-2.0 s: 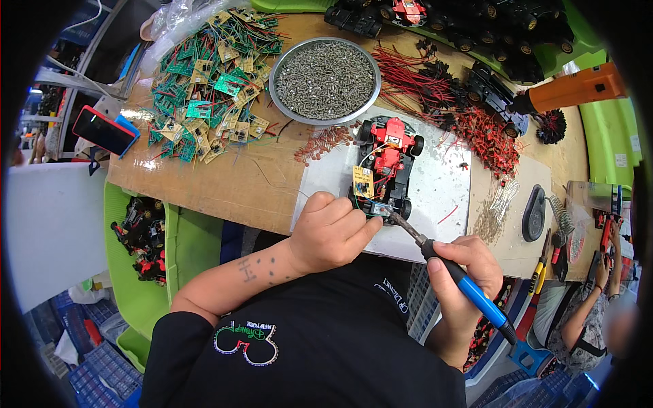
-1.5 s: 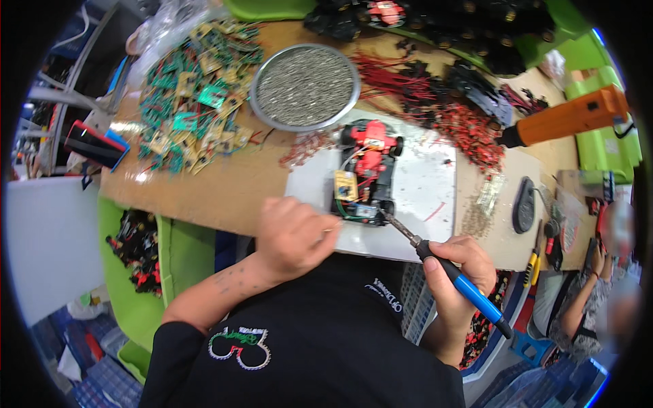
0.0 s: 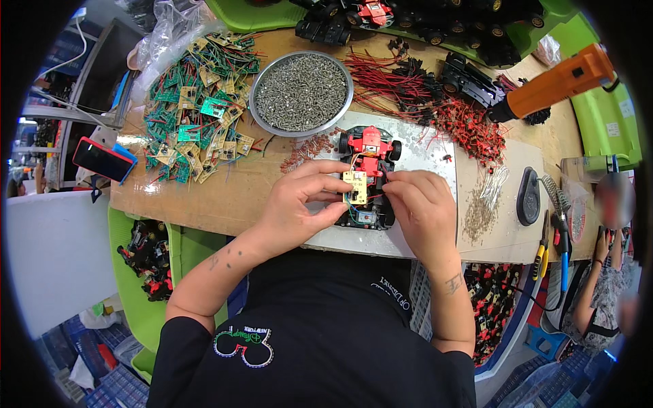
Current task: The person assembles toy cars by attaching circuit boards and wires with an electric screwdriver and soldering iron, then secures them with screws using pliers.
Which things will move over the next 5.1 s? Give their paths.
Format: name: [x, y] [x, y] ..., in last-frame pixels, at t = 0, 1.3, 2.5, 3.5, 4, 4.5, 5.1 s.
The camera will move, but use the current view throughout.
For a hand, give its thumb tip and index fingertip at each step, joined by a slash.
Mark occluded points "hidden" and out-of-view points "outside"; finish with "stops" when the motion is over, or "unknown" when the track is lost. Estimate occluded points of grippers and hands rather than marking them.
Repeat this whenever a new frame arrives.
small tan circuit board: [355, 188] [372, 184] hidden hidden hidden [375, 180] [376, 182]
orange electric screwdriver: [556, 87] [556, 87] [556, 87] [555, 73] [521, 150] [527, 207] [511, 196]
left hand: [344, 207]/[352, 188] [312, 130]/[313, 119] [381, 186]/[384, 181] [388, 190]/[381, 190] [376, 194]/[370, 186] [382, 196]/[372, 189] [371, 201]/[367, 190]
right hand: [393, 195]/[390, 186] [375, 203]/[384, 171] [390, 197]/[395, 166] [536, 61]/[555, 59] [568, 170]/[494, 85] [560, 254]/[493, 131] [530, 214]/[472, 128]

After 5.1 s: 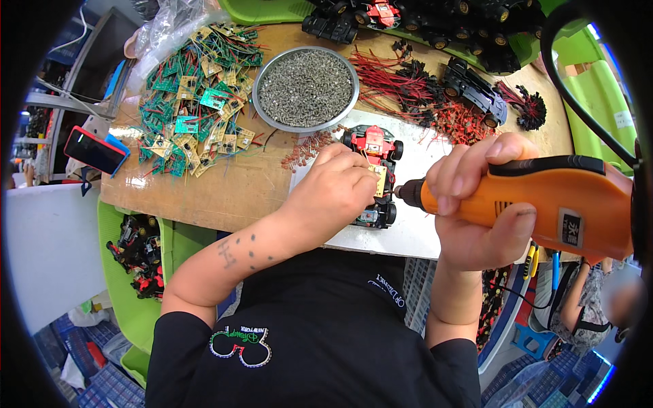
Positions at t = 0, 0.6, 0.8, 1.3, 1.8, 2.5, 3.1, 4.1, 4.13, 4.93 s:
red and black toy car chassis: [370, 176] [370, 176] [370, 176] [370, 177] [366, 174] [369, 172] [138, 216] hidden hidden hidden
small tan circuit board: [377, 181] [376, 180] [376, 180] [376, 182] [372, 180] [374, 180] [143, 214] hidden hidden hidden
orange electric screwdriver: [531, 200] [531, 200] [531, 200] [524, 178] [503, 158] [498, 141] [543, 174] [554, 86] stops
red and black toy car chassis: [381, 12] [381, 12] [381, 12] [381, 12] [381, 12] [381, 12] [381, 12] [372, 7] [374, 8] [343, 163]
left hand: [372, 199]/[369, 188] [369, 198]/[369, 191] [371, 196]/[369, 189] [371, 200]/[366, 191] [367, 194]/[357, 171] [369, 199]/[362, 164] [156, 226]/[134, 224] [359, 17]/[379, 6] [356, 19]/[377, 7] [321, 173]/[329, 149]
right hand: [539, 215]/[485, 135] [523, 206]/[480, 141] [533, 208]/[480, 137] [531, 194]/[468, 121] [512, 154]/[443, 91] [463, 121]/[423, 86] [560, 172]/[529, 130] [460, 133]/[467, 121] [444, 125]/[447, 116] [421, 166]/[424, 162]

